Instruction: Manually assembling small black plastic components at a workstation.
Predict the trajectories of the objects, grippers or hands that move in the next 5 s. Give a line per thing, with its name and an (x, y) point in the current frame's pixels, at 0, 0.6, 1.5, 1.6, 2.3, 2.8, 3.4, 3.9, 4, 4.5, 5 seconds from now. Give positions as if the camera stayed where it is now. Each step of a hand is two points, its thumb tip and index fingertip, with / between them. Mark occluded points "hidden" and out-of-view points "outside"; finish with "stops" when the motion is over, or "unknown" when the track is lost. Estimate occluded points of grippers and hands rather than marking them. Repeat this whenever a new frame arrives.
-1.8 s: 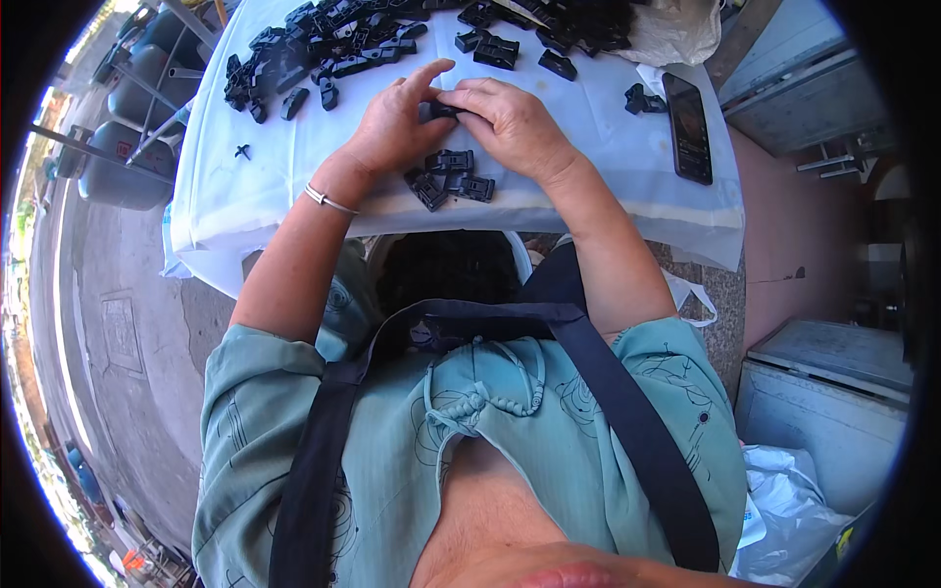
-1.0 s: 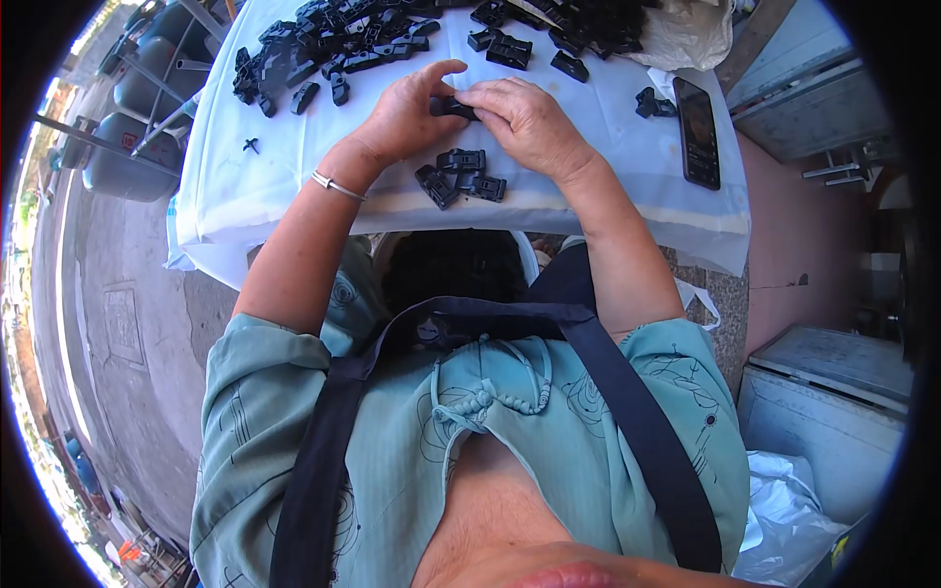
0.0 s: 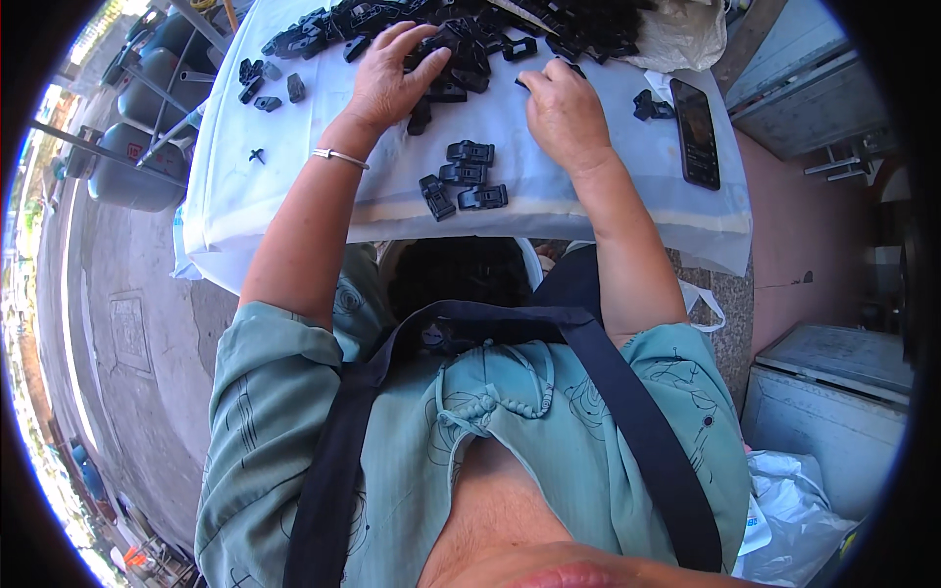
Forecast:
black plastic buckle: hidden (421, 120) (453, 137) (458, 143) (476, 158) (465, 159) (463, 153) (471, 156) (475, 169) (483, 177) (483, 177)
black plastic clip frame: hidden hidden (493, 154) (499, 144) (592, 69) hidden hidden hidden hidden hidden hidden
black plastic clip frame: hidden hidden hidden hidden hidden hidden (511, 102) (511, 102) (511, 102) (539, 143) (519, 125)
left hand: (442, 58)/(431, 30) (428, 122)/(416, 107) (441, 144)/(431, 114) (442, 152)/(434, 122) (461, 154)/(463, 130) (459, 156)/(462, 97) (457, 160)/(458, 117) (431, 115)/(435, 75) (413, 83)/(435, 59) (455, 136)/(462, 111) (459, 140)/(461, 98)
right hand: (534, 90)/(518, 70) (566, 78)/(574, 56) (510, 158)/(493, 134) (508, 149)/(497, 126) (588, 70)/(603, 57) (488, 140)/(474, 112) (481, 150)/(467, 131) (483, 154)/(472, 140) (479, 162)/(469, 146) (538, 124)/(542, 128) (524, 135)/(514, 106)

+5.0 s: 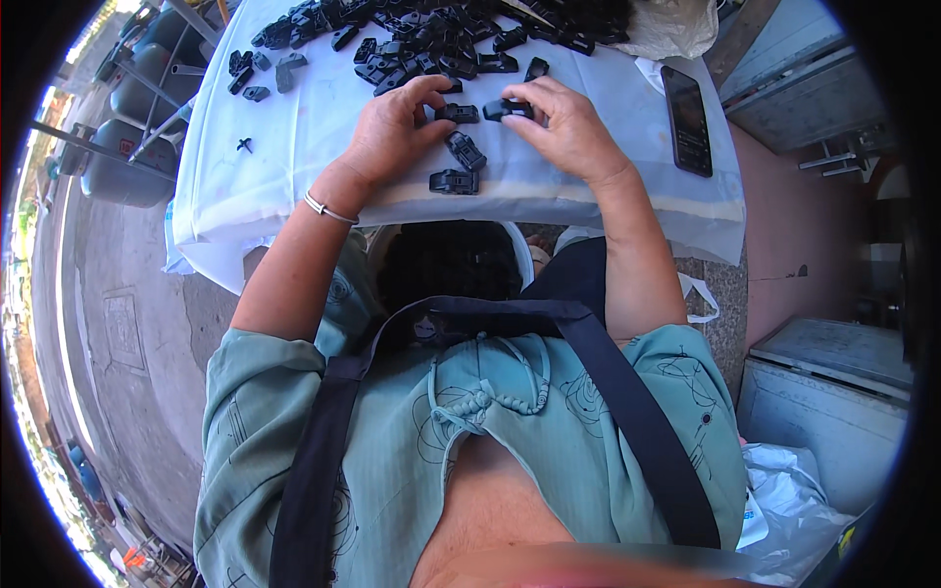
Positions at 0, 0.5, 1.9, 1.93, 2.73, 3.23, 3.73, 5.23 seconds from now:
black plastic buckle: (457, 113) (448, 108) (444, 148) stops
black plastic buckle: hidden hidden (438, 84) (439, 84) (443, 101) (448, 112) (469, 130) (469, 130)
black plastic clip frame: (535, 71) (535, 71) (535, 71) (534, 72) (497, 98) hidden hidden hidden
left hand: (447, 127)/(448, 85) (448, 130)/(445, 76) (427, 96)/(435, 67) (430, 95)/(437, 70) (443, 113)/(442, 84) (432, 119)/(443, 74) (457, 96)/(464, 76) (435, 93)/(441, 73)
right hand: (512, 121)/(501, 93) (464, 113)/(453, 94) (489, 95)/(486, 81) (497, 87)/(499, 71) (499, 110)/(484, 82) (465, 118)/(445, 103) (494, 73)/(498, 64) (465, 113)/(456, 91)

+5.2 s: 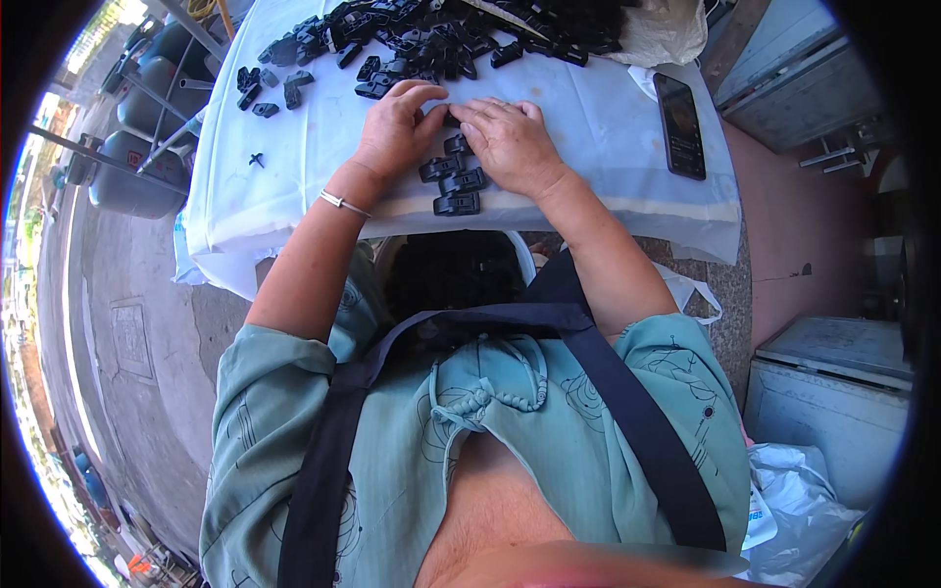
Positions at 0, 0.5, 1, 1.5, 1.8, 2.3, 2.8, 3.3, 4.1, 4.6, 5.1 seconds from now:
black plastic buckle: hidden hidden (424, 94) (429, 129) (422, 131) (427, 130) (431, 135) (431, 147) (455, 167) stops
black plastic buckle: hidden hidden hidden hidden hidden hidden hidden hidden (449, 114) (447, 129) (452, 133)
black plastic clip frame: hidden hidden (493, 114) (507, 107) (602, 37) hidden hidden hidden hidden hidden hidden
left hand: (434, 107)/(439, 88) (441, 94)/(436, 65) (415, 101)/(430, 74) (430, 140)/(429, 120) (424, 151)/(423, 138) (419, 145)/(421, 135) (422, 140)/(422, 110) (429, 152)/(427, 109) (444, 121)/(451, 100) (445, 144)/(447, 87) (447, 144)/(440, 90)
right hand: (463, 126)/(454, 105) (512, 62)/(506, 45) (491, 121)/(492, 96) (514, 124)/(509, 97) (594, 40)/(610, 28) (537, 29)/(546, 16) (488, 133)/(479, 102) (457, 142)/(442, 127) (533, 105)/(534, 93) (466, 132)/(451, 112) (474, 138)/(454, 119)

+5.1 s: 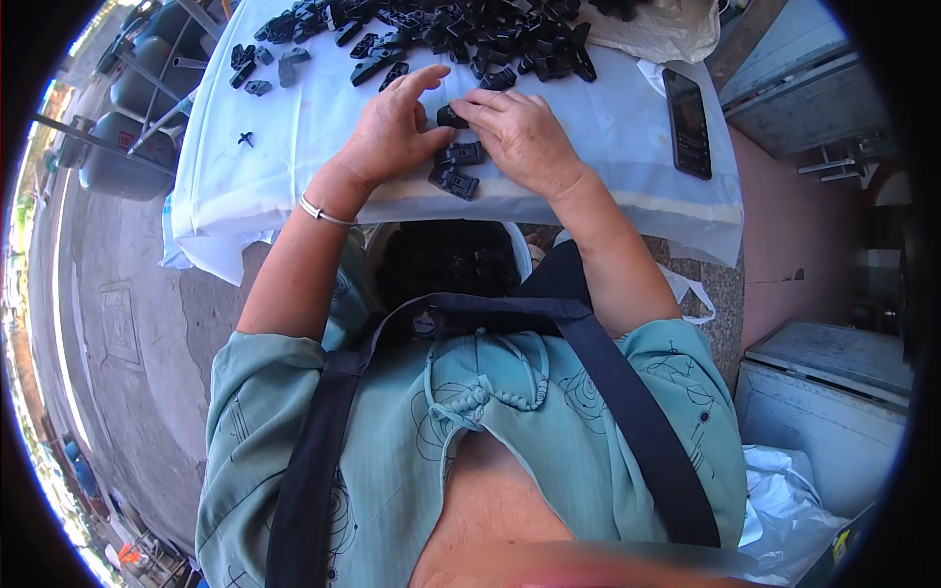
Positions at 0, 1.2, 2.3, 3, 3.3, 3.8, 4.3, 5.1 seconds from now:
black plastic buckle: (454, 116) (477, 129) stops
black plastic buckle: hidden (456, 98) (456, 99) (462, 118) stops
black plastic buckle: hidden hidden hidden hidden (433, 90) (433, 109) (431, 107) (444, 151)
left hand: (446, 128)/(442, 72) (441, 114)/(446, 68) (444, 118)/(445, 62) (449, 64)/(458, 45) (425, 84)/(420, 62) (429, 122)/(435, 73) (433, 126)/(433, 69) (416, 99)/(418, 77)
right hand: (475, 123)/(455, 103) (478, 95)/(471, 72) (473, 100)/(456, 82) (553, 71)/(549, 40) (489, 85)/(492, 57) (456, 100)/(453, 71) (447, 125)/(437, 102) (545, 65)/(534, 50)

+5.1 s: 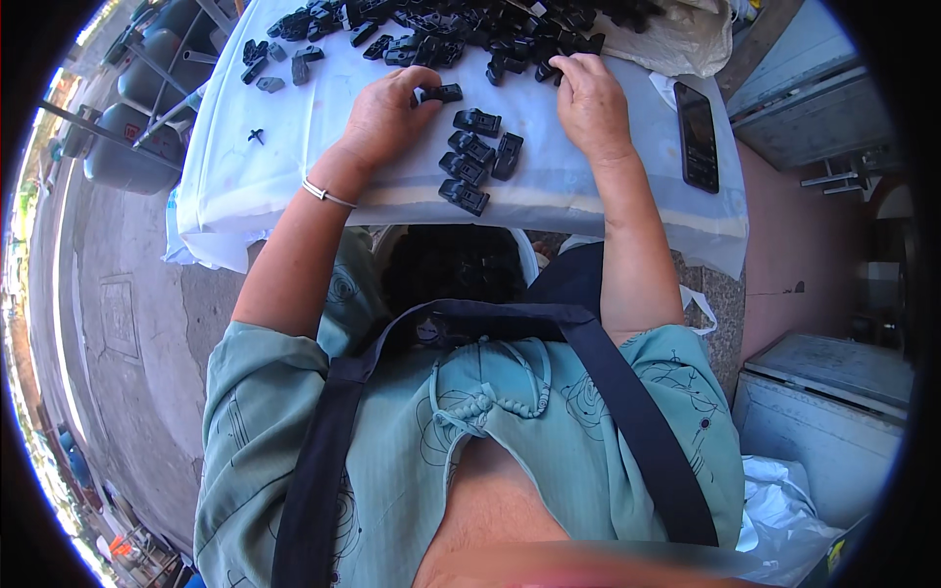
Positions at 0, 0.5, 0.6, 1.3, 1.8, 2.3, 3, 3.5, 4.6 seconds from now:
black plastic buckle: (440, 94) (462, 104) (458, 106) (468, 111) (465, 120) (478, 150) stops
black plastic buckle: hidden hidden hidden hidden hidden (410, 76) (458, 109) (464, 117) (458, 137)
black plastic clip frame: hidden hidden (578, 93) (578, 93) (578, 93) (578, 93) (578, 93) (578, 93) (520, 94)
left hand: (431, 103)/(434, 81) (452, 115)/(452, 79) (449, 117)/(450, 77) (460, 130)/(460, 58) (405, 87)/(410, 52) (416, 84)/(414, 59) (449, 123)/(461, 71) (437, 94)/(437, 56) (435, 88)/(461, 78)
right hand: (560, 75)/(550, 60) (521, 98)/(511, 69) (520, 120)/(504, 90) (480, 112)/(479, 96) (476, 131)/(469, 104) (438, 83)/(446, 72) (488, 113)/(476, 84) (481, 124)/(466, 105) (526, 98)/(530, 85)

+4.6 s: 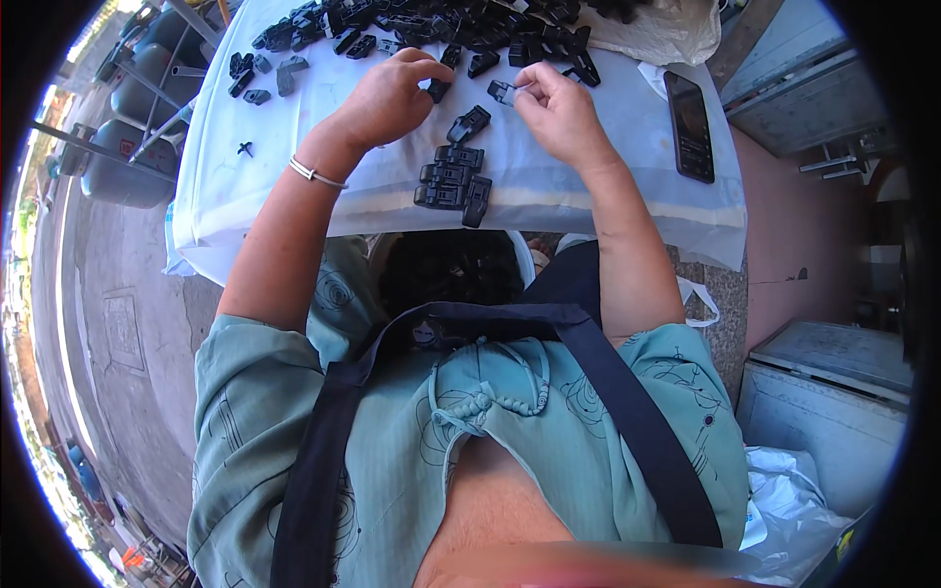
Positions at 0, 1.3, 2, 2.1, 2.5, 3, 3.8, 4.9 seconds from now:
black plastic buckle: (438, 87) (464, 100) (479, 117) stops
black plastic buckle: hidden hidden (452, 90) (453, 91) (461, 94) (480, 112) (480, 112) hidden
black plastic buckle: hidden hidden hidden hidden hidden hidden (457, 92) (476, 119)
left hand: (420, 91)/(446, 79) (443, 99)/(453, 64) (449, 68)/(436, 65) (442, 73)/(434, 56) (459, 110)/(463, 57) (483, 67)/(479, 40) (460, 101)/(471, 44) (460, 71)/(467, 41)
right hand: (513, 96)/(517, 82) (473, 112)/(464, 99) (519, 91)/(519, 75) (533, 91)/(535, 71) (478, 102)/(464, 77) (552, 66)/(554, 42) (479, 95)/(468, 75) (524, 67)/(524, 41)

